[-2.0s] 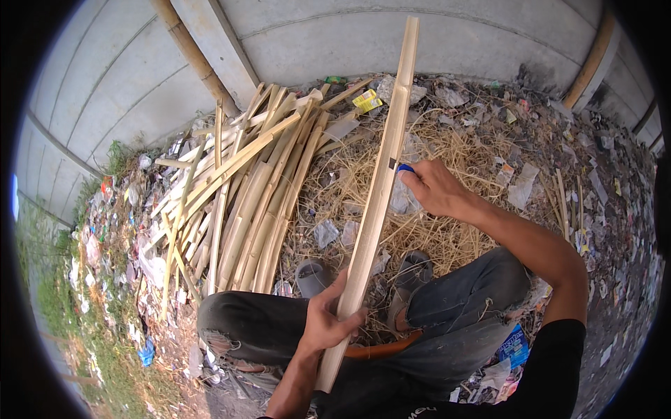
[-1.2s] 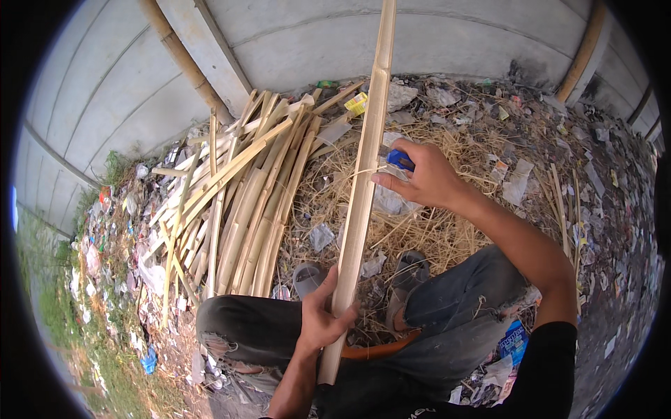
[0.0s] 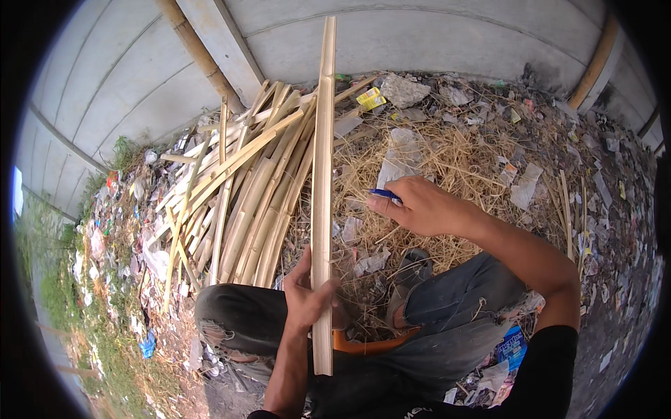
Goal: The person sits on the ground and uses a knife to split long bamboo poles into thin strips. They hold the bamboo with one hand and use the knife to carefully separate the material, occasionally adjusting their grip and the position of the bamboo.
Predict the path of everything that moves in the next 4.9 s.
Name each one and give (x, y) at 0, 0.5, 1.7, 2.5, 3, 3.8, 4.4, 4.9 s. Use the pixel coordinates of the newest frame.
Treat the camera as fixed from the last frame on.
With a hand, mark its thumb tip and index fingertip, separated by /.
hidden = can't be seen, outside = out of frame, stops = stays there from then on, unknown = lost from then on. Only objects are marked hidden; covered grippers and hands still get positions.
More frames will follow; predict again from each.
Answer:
long split bamboo strip: (322, 197) (333, 195) (339, 200) (315, 210) (378, 226) (334, 197) (375, 207) (334, 200)
blue utility knife: (387, 196) (354, 255) (403, 142) (342, 266) (425, 105) (357, 240) (413, 131) (354, 230)
left hand: (337, 280)/(321, 248) (344, 279)/(328, 245) (343, 297)/(328, 257) (334, 282)/(315, 249) (355, 330)/(343, 295) (348, 290)/(321, 255) (358, 312)/(341, 278) (337, 295)/(315, 262)
right hand: (371, 211)/(396, 208) (346, 263)/(374, 257) (397, 148)/(405, 140) (341, 278)/(364, 262) (418, 106)/(438, 131) (355, 248)/(385, 242) (413, 133)/(437, 153) (353, 236)/(379, 228)

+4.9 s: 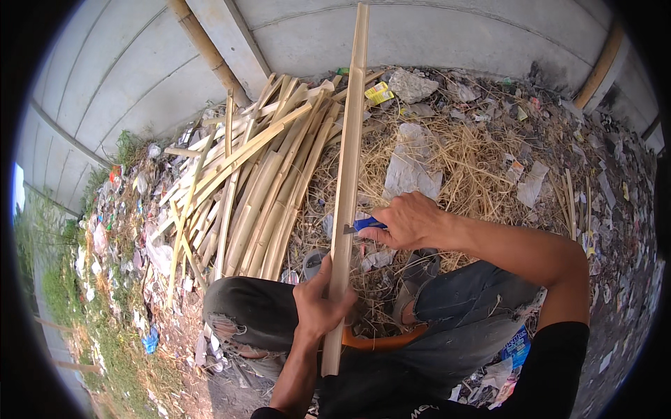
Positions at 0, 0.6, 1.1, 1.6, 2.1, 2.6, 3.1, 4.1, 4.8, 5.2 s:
long split bamboo strip: (346, 194) (390, 196) (343, 196) (350, 207) (356, 204) (359, 199) (351, 205) (357, 209) (380, 204) (399, 188)
blue utility knife: (367, 224) (452, 103) (364, 246) (376, 161) (384, 150) (366, 244) (372, 194) (367, 246) (411, 106) (443, 128)
left hand: (348, 290)/(326, 257) (372, 314)/(357, 276) (355, 293)/(340, 259) (351, 310)/(348, 273) (355, 311)/(350, 281) (356, 304)/(351, 269) (352, 303)/(350, 270) (350, 307)/(357, 268) (352, 331)/(362, 292) (377, 322)/(367, 279)
right hand: (366, 230)/(392, 223) (450, 109)/(466, 135) (361, 256)/(392, 242) (369, 174)/(400, 186) (377, 158)/(404, 171) (362, 260)/(386, 247) (369, 200)/(403, 205) (364, 256)/(394, 244) (407, 111)/(431, 141) (421, 141)/(426, 148)

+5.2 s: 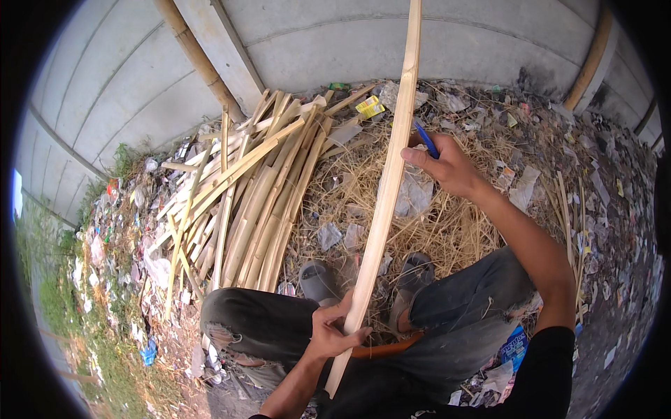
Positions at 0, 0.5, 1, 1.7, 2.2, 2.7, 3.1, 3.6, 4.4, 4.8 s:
long split bamboo strip: (387, 199) (374, 199) (333, 201) (354, 204) (331, 210) (364, 213) (359, 204) (349, 203) (342, 205) (381, 215)
blue utility knife: (426, 139) (405, 162) (360, 246) (368, 226) (353, 216) (398, 116) (387, 187) (395, 120) (370, 215) (413, 146)
left hand: (370, 329)/(359, 288) (370, 309)/(351, 268) (347, 290)/(329, 257) (347, 311)/(335, 266) (341, 301)/(325, 264) (357, 313)/(345, 279) (357, 304)/(344, 270) (352, 310)/(336, 275) (350, 302)/(329, 271) (362, 319)/(346, 287)
right hand: (404, 152)/(410, 159) (380, 196)/(387, 175) (359, 260)/(378, 247) (350, 236)/(371, 229) (349, 231)/(377, 225) (396, 121)/(415, 147) (382, 198)/(404, 202) (391, 121)/(410, 144) (367, 226)/(391, 218) (409, 150)/(428, 166)

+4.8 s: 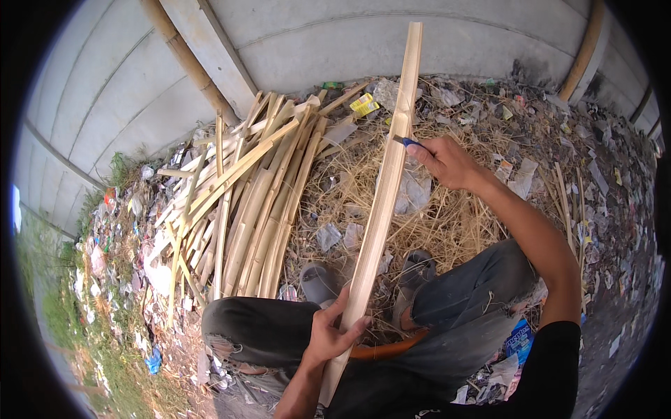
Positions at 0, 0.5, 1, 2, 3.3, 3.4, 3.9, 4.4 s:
long split bamboo strip: (381, 214) (354, 214) (379, 222) (310, 189) (340, 281) (333, 271) (325, 234) (321, 238)
blue utility knife: (411, 144) (384, 152) (419, 124) (440, 120) (375, 238) (371, 226) (347, 232) (336, 276)
left hand: (366, 319)/(349, 288) (358, 310)/(339, 278) (368, 321)/(357, 289) (333, 296)/(301, 261) (298, 338)/(300, 325) (307, 329)/(316, 321) (321, 265)/(340, 274) (327, 278)/(332, 275)
right hand: (407, 147)/(427, 163) (381, 153)/(407, 167) (412, 128)/(430, 137) (417, 131)/(421, 133) (383, 233)/(378, 224) (375, 220)/(369, 206) (353, 249)/(364, 236) (336, 284)/(357, 276)

